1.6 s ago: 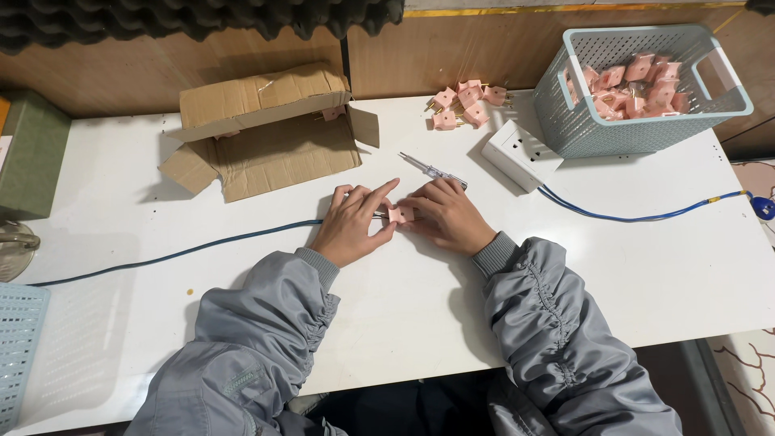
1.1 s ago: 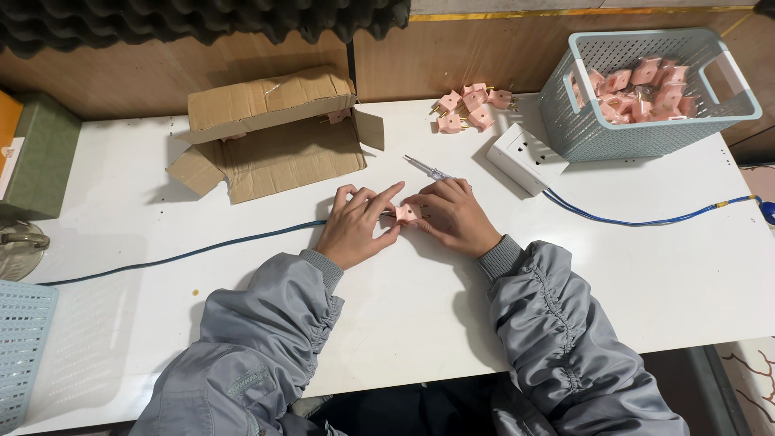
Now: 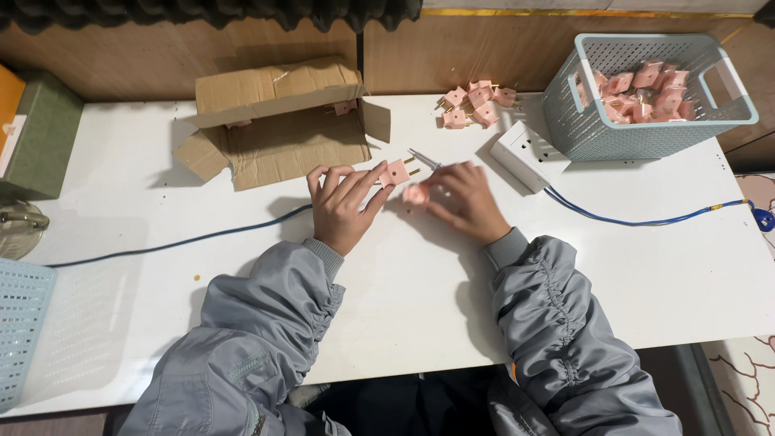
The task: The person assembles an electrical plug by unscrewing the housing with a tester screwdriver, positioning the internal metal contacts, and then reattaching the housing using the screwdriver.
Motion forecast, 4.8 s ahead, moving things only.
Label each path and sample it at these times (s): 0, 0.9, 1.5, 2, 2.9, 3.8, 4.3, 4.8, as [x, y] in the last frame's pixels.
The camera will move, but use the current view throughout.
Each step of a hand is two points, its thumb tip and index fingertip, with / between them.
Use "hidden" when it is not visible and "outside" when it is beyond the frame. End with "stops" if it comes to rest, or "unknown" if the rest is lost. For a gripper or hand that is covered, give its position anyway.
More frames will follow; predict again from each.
pink plug body with brass pins: [395, 172] [394, 171] [394, 172] [394, 172] [406, 189] [408, 208] [390, 173] [390, 172]
left hand: [388, 185]/[387, 165] [388, 184]/[385, 163] [389, 184]/[386, 164] [389, 184]/[387, 165] [397, 199]/[401, 179] [404, 213]/[403, 202] [383, 179]/[381, 172] [382, 179]/[380, 172]
right hand: [421, 208]/[423, 183] [407, 206]/[411, 184] [419, 221]/[423, 201] [419, 212]/[420, 192] [424, 200]/[425, 162] [417, 212]/[422, 203] [413, 204]/[415, 194] [384, 199]/[388, 195]

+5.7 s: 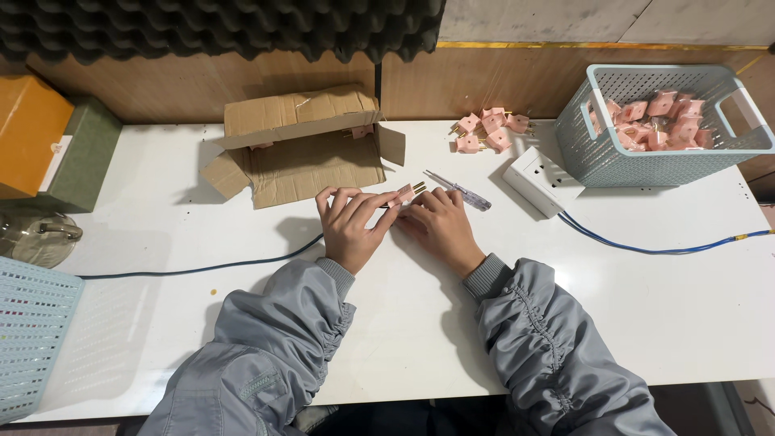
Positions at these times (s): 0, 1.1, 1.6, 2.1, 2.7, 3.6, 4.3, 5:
pink plug body with brass pins: [404, 194] [427, 230] [433, 244] [434, 246] [434, 242] [430, 260] stops
clear tester screwdriver: [460, 191] [460, 191] [460, 191] [460, 191] [466, 190] [495, 189] [494, 206] [489, 213]
dark blue power cable: [212, 268] [222, 260] [221, 267] [223, 268] [221, 268] [219, 272] [227, 266] [235, 260]
left hand: [397, 201]/[397, 193] [413, 227]/[424, 212] [428, 255]/[428, 233] [425, 252]/[423, 239] [435, 258]/[439, 231] [439, 269]/[435, 254] [440, 268]/[433, 257] [436, 265]/[426, 250]
right hand: [401, 222]/[405, 215] [432, 241]/[437, 219] [438, 234]/[449, 244] [458, 214]/[461, 206] [472, 202]/[478, 195] [507, 178]/[503, 173] [508, 190]/[498, 198] [496, 210]/[496, 203]

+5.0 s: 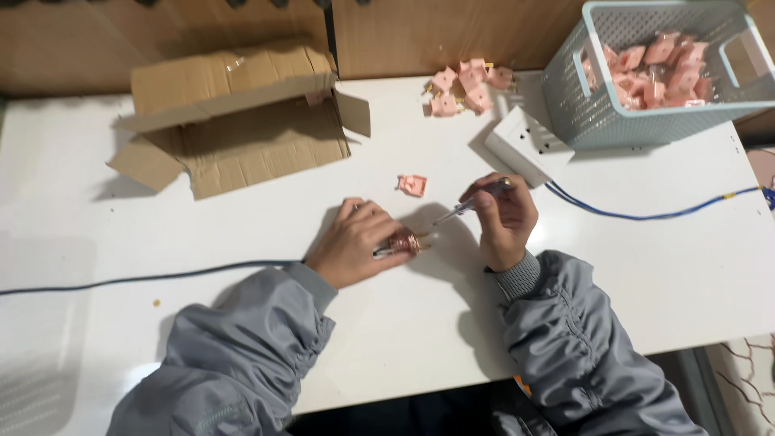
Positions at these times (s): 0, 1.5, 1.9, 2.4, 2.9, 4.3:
clear tester screwdriver: [469, 203] [433, 231] [431, 231] [430, 235] [435, 230] [440, 232]
right hand: [476, 193]/[476, 184] [443, 231]/[437, 197] [444, 231]/[433, 215] [450, 235]/[433, 218] [444, 228]/[439, 204] [441, 233]/[440, 204]

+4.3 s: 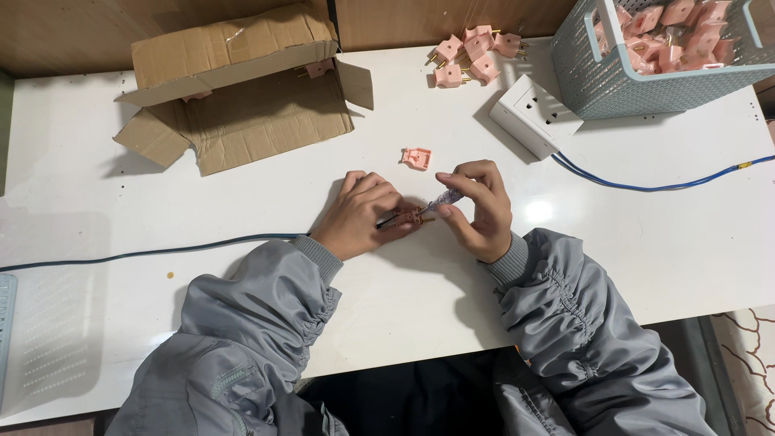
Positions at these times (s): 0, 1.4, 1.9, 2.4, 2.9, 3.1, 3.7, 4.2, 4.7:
clear tester screwdriver: [443, 200] [440, 199] [441, 197] [440, 198] [450, 178] [447, 172] stops
left hand: [416, 227]/[401, 214] [419, 227]/[408, 212] [416, 226]/[405, 212] [416, 225]/[404, 204] [417, 223]/[400, 209] [416, 221]/[400, 205] [412, 218]/[401, 212] [405, 214]/[399, 215] [404, 214]/[398, 215]
right hand: [445, 201]/[444, 172] [451, 198]/[457, 171] [454, 194]/[446, 167] [452, 195]/[448, 177] [452, 184]/[437, 184] [420, 221]/[420, 187] [415, 223]/[416, 200] [415, 222]/[416, 199] [419, 220]/[421, 194]

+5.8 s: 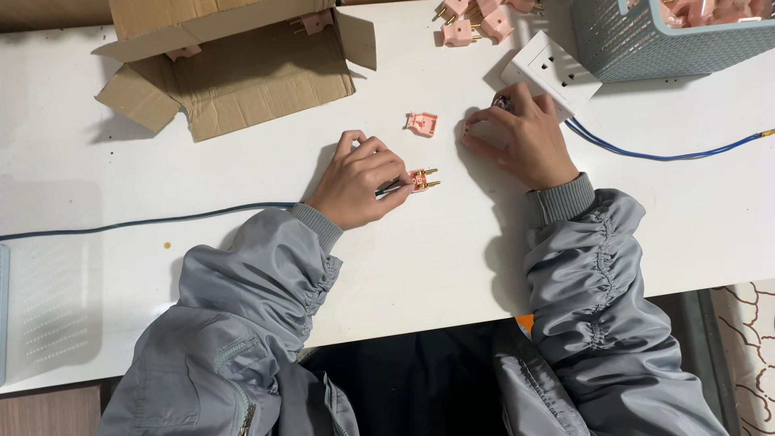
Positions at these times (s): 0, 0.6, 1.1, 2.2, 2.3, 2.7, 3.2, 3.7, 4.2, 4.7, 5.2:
clear tester screwdriver: [503, 104] [532, 97] [469, 139] [456, 150] [454, 150] [451, 155] [442, 160] stops
right hand: [469, 139]/[471, 121] [530, 93]/[538, 56] [492, 123]/[475, 109] [475, 142]/[465, 128] [473, 145]/[465, 130] [461, 156]/[462, 123] [451, 155]/[447, 134] [449, 155]/[442, 132] [452, 151]/[451, 121] [448, 161]/[445, 133] [450, 159]/[447, 129]

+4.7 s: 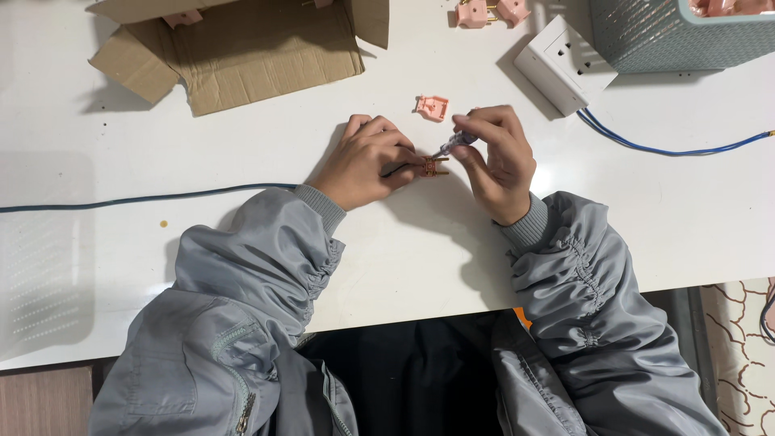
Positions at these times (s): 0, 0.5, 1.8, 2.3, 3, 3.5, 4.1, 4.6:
right hand: [462, 144]/[461, 114] [464, 142]/[463, 110] [471, 136]/[471, 98] [461, 143]/[468, 122] [465, 143]/[464, 122] [471, 140]/[472, 107] [471, 137]/[477, 98] [479, 135]/[479, 98]

